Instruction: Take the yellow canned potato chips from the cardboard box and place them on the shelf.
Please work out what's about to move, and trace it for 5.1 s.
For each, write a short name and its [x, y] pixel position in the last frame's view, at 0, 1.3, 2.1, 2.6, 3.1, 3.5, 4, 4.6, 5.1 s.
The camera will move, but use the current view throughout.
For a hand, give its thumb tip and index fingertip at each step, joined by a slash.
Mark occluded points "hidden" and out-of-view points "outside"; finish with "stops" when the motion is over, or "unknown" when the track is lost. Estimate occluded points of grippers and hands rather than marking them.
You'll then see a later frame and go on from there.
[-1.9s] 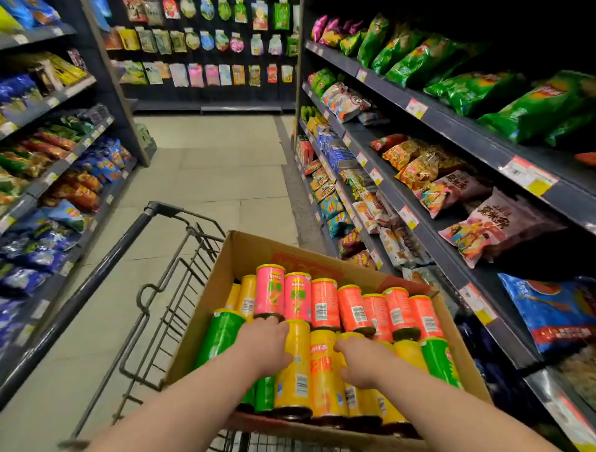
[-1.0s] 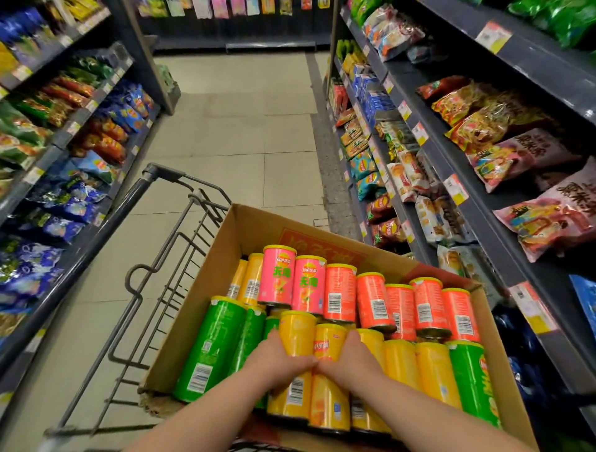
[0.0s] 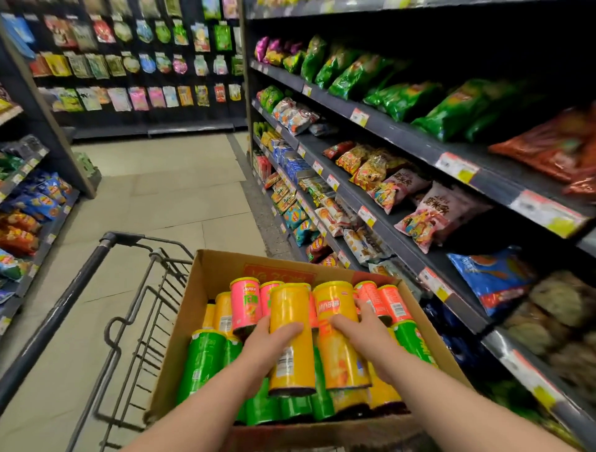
yellow chip can: [341, 336] outside outside outside outside stops
yellow chip can: [292, 339] outside outside outside outside outside outside outside outside
left hand: [305, 318]/[285, 313] outside outside outside outside outside outside outside outside
right hand: [329, 316]/[348, 295] outside outside outside outside outside outside outside outside

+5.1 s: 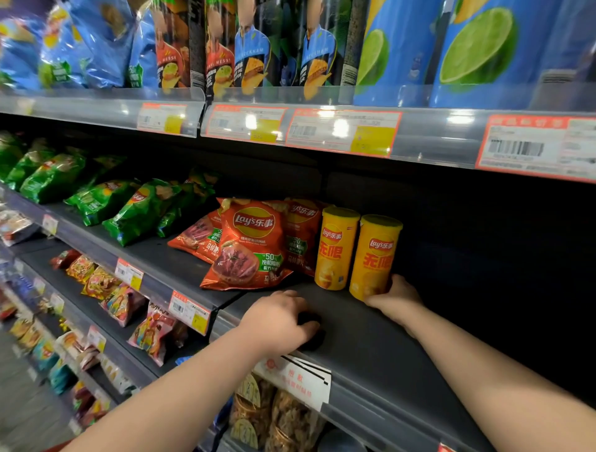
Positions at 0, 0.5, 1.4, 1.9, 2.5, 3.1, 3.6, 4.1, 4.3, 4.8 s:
left hand: [320, 321]/[312, 312] [300, 344]/[284, 339] outside outside outside outside outside outside outside outside
right hand: [361, 299]/[380, 280] [344, 339]/[349, 322] outside outside outside outside outside outside outside outside

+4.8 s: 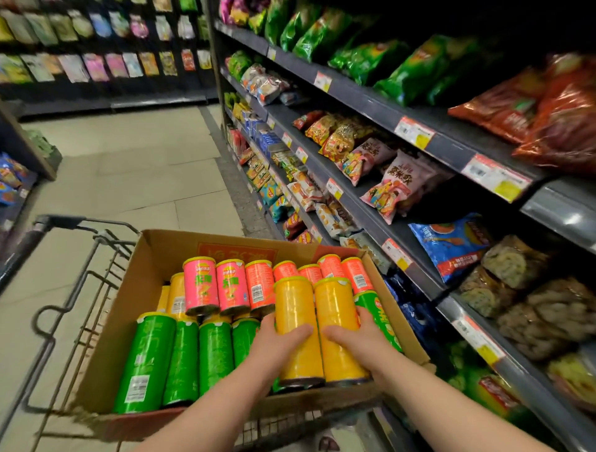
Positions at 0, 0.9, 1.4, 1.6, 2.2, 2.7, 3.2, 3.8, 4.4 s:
yellow chip can: [340, 331] [549, 315] outside outside outside outside stops
yellow chip can: [298, 332] [482, 297] outside outside outside outside outside outside outside
left hand: [311, 323]/[285, 310] [492, 294]/[457, 264] outside outside outside outside outside outside outside
right hand: [322, 327]/[349, 303] [544, 307]/[582, 270] outside outside outside outside outside outside outside

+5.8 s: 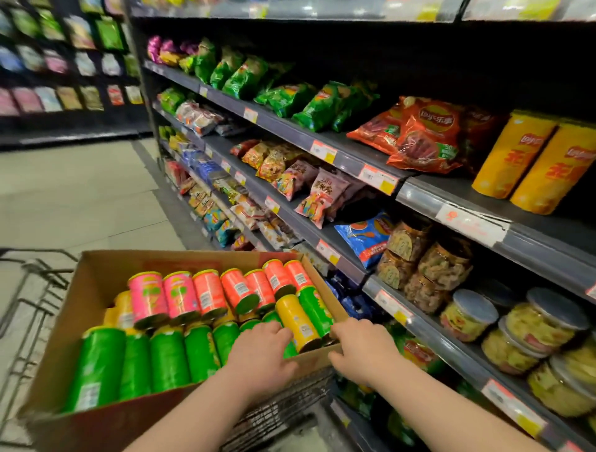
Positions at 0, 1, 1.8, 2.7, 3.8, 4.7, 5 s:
yellow chip can: [298, 323] [298, 323] [294, 321] [289, 330] [283, 310] [370, 272] [455, 247]
green chip can: [318, 312] [318, 312] [318, 312] [311, 317] [316, 309] [419, 279] [518, 256]
left hand: [297, 359]/[289, 334] [265, 337]/[257, 318] [275, 330]/[264, 319] [300, 322]/[275, 323] [297, 304]/[279, 306] [379, 272]/[374, 261] [467, 250]/[457, 237]
right hand: [329, 346]/[334, 332] [310, 325]/[312, 317] [286, 329]/[296, 302] [307, 315]/[313, 290] [304, 309]/[314, 290] [399, 268]/[431, 252] [495, 244]/[531, 226]

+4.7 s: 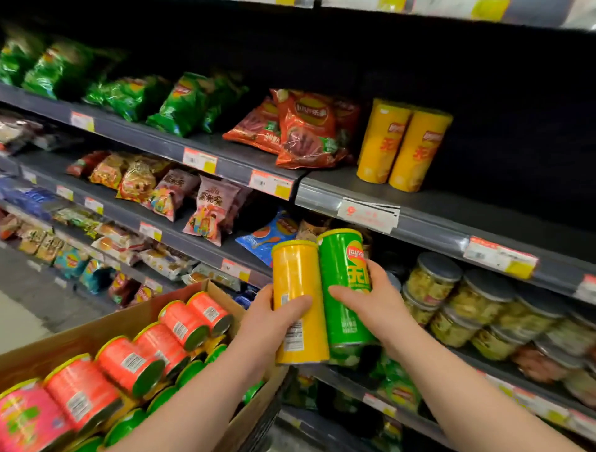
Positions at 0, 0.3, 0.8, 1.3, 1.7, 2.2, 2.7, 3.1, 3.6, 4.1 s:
yellow chip can: [300, 302] [375, 253] [426, 179] [419, 168] [408, 158] [405, 162] [401, 163] [399, 164] [396, 161] [394, 159]
green chip can: [347, 288] [424, 243] [496, 170] [470, 168] [469, 166] [474, 160] stops
left hand: [309, 298]/[299, 285] [386, 252]/[372, 237] [437, 178]/[422, 160] [429, 167]/[414, 148] [422, 159]/[398, 135] [412, 162]/[393, 136] [382, 210]/[365, 203] stops
right hand: [327, 286]/[351, 257] [407, 239]/[427, 213] [484, 172]/[512, 148] [452, 182]/[480, 157] [452, 182]/[487, 160] [395, 182]/[409, 161] [384, 193]/[411, 167] [384, 193]/[409, 166] [378, 188]/[405, 171] [383, 191]/[403, 175]

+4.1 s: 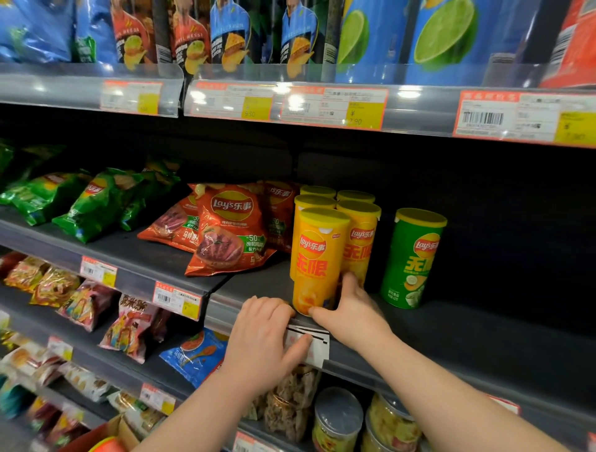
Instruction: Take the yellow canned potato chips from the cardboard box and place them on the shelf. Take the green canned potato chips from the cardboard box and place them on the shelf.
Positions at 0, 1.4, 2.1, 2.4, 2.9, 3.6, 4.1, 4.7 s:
yellow chip can: [319, 262] [318, 248] stops
left hand: [305, 334]/[289, 322] outside outside unknown
right hand: [310, 304]/[336, 278] outside outside outside outside outside outside outside

